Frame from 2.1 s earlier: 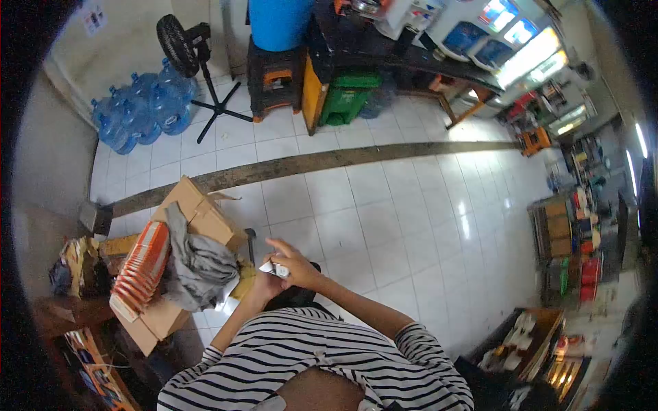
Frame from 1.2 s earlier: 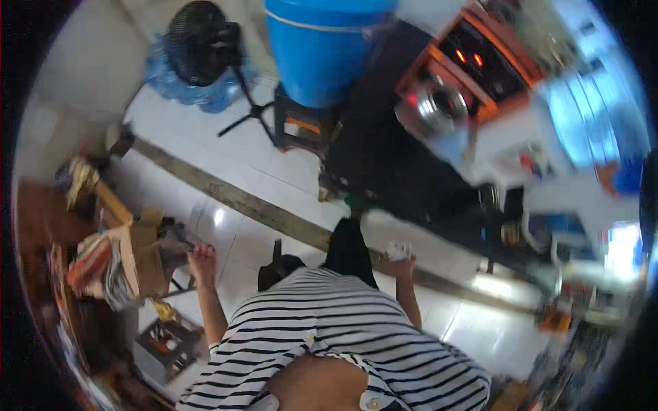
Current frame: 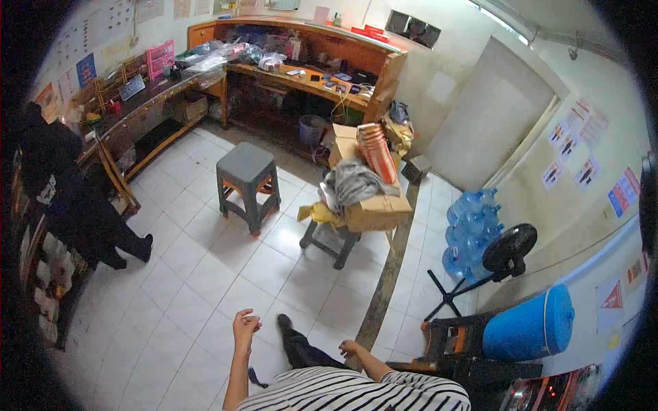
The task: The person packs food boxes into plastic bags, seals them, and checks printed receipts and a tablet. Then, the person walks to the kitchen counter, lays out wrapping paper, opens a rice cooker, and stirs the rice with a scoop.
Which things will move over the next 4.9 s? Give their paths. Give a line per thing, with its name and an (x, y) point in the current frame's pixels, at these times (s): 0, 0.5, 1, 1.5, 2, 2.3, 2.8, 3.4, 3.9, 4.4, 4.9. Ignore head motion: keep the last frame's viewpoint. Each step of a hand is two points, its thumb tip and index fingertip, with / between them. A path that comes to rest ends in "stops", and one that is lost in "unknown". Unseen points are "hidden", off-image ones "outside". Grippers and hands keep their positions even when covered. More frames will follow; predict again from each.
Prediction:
bagged red food box with receipt: (271, 62) (271, 62) (271, 62) (271, 62) (271, 62) (271, 61) (270, 61) (295, 61) (390, 33) (383, 34) (372, 31)
clear plastic cup with red label: (337, 18) (337, 18) (337, 18) (337, 18) (337, 18) (337, 18) (337, 18) (337, 18) (337, 18) (337, 18) (316, 15)
left hand: (258, 318)/(251, 310) (197, 286)/(195, 287) (172, 194)/(170, 196) (188, 139)/(187, 143) (233, 81)/(232, 83) (269, 53)/(270, 51) (272, 54)/(273, 51) (284, 43)/(288, 41) (306, 41)/(307, 38) (286, 44)/(285, 43) (268, 47)/(266, 47)
right hand: (336, 347)/(338, 349) (290, 262)/(293, 266) (230, 184)/(231, 189) (239, 151)/(239, 155) (255, 113)/(255, 116) (268, 103)/(267, 106) (277, 70)/(278, 74) (296, 60)/(299, 64) (388, 31)/(388, 34) (380, 28)/(384, 30) (324, 19)/(328, 18)

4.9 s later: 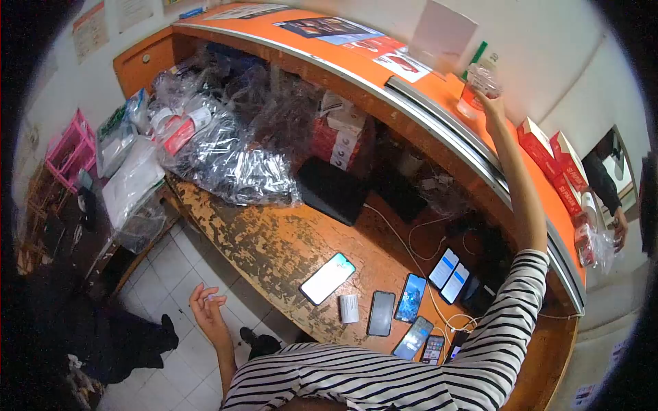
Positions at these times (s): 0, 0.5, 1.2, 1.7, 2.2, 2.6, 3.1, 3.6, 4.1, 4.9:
clear plastic cup with red label: (476, 92) (434, 193) hidden hidden hidden hidden hidden outside (516, 132) hidden
left hand: (210, 296)/(202, 283) outside outside outside outside outside outside outside outside (224, 361)/(222, 363)
right hand: (472, 86)/(481, 77) (431, 206)/(438, 152) unknown

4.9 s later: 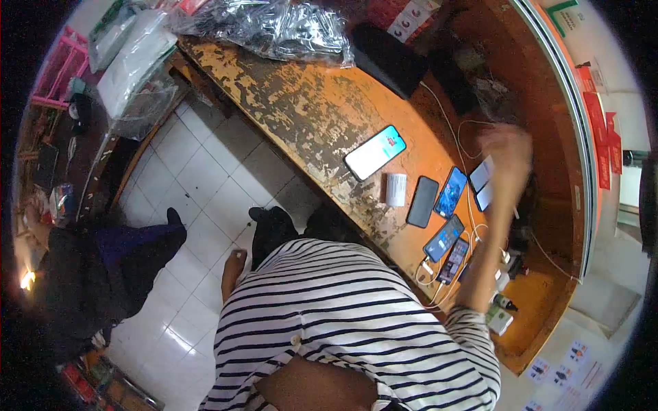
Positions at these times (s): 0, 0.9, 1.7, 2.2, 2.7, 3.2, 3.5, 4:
left hand: (245, 251)/(242, 253) (117, 284)/(127, 265) outside outside outside outside outside outside
right hand: (491, 149)/(508, 129) (129, 284)/(121, 281) outside outside outside outside outside outside

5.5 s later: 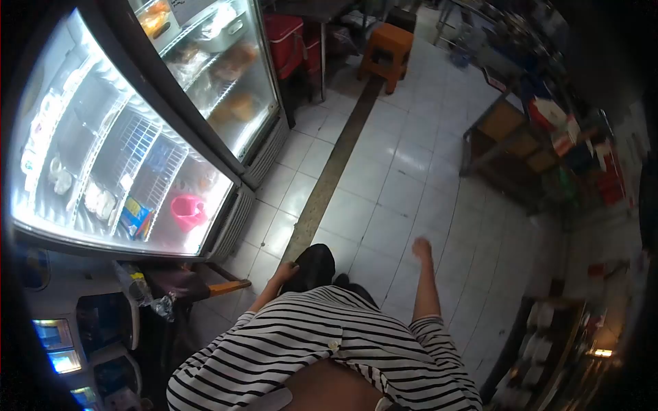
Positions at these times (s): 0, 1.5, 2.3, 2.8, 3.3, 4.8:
red cooler lid with handle: (282, 27) (277, 6) (276, 10) (274, 18) stops
left hand: (299, 267)/(296, 266) (305, 13)/(300, 9) (305, 1)/outside (374, 26)/(372, 28) (333, 31)/(330, 25) (367, 45)/(364, 47)
right hand: (414, 240)/(415, 243) (385, 59)/(385, 61) (379, 37)/(379, 41) (374, 43)/(373, 48) (372, 66)/(369, 69) (397, 50)/(394, 53)

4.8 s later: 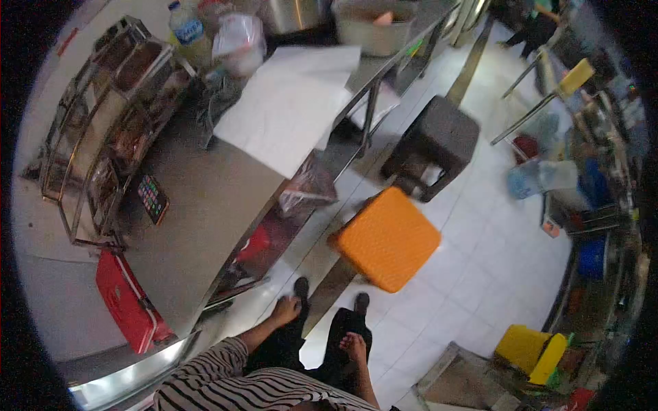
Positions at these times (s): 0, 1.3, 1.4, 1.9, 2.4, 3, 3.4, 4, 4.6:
black-lined pot with teal ladle: hidden outside outside (376, 1) outside (381, 3) (381, 6) (504, 31) (467, 45)
silver pot with pink ladle: (374, 23) (374, 23) (374, 23) (374, 23) (374, 23) (374, 23) (395, 47) (448, 59) (475, 67)
left hand: (300, 306)/(298, 301) (456, 64)/(446, 65) (465, 81)/(453, 80) (466, 185)/(454, 189) (473, 91)/(456, 94) (394, 3)/(369, 24) outside/(355, 33) (483, 39)/(470, 44) (455, 41)/(452, 45)
right hand: (354, 334)/(348, 333) (497, 57)/(484, 63) (470, 29)/(460, 35) (388, 10)/(384, 8) outside outside outside/(381, 3) (515, 32)/(501, 36) (480, 54)/(472, 54)

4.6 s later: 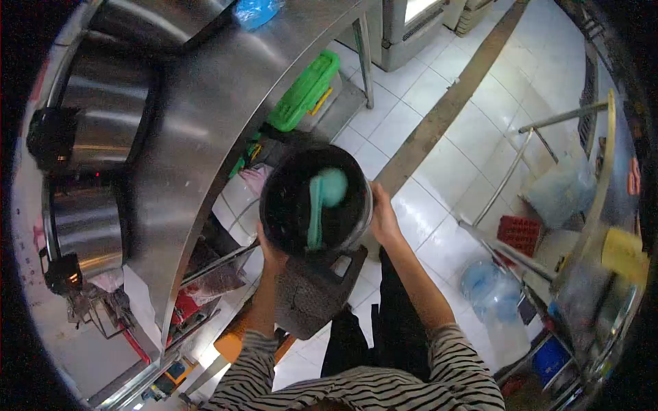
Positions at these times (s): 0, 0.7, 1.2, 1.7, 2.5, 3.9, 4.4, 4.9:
dark gray cloth: (121, 300) (121, 300) (121, 300) (121, 300) (121, 300) (125, 348) (133, 343) (132, 340)
white wrapping paper sheet: (137, 289) (137, 289) (137, 289) (137, 289) (137, 289) (135, 275) (120, 312) (132, 312)
left hand: (256, 228)/(274, 207) (235, 143)/(244, 136) (289, 324)/(289, 314) (322, 390)/(336, 393) (175, 372)/(177, 370) (113, 363)/(113, 361) (113, 341)/(117, 348) (71, 319)/(71, 319)
right hand: (381, 185)/(361, 183) (315, 59)/(311, 64) (389, 227)/(389, 227) (337, 338)/(344, 333) (141, 317)/(143, 316) (138, 279)/(130, 265) (118, 311)/(113, 305) (143, 334)/(141, 328)

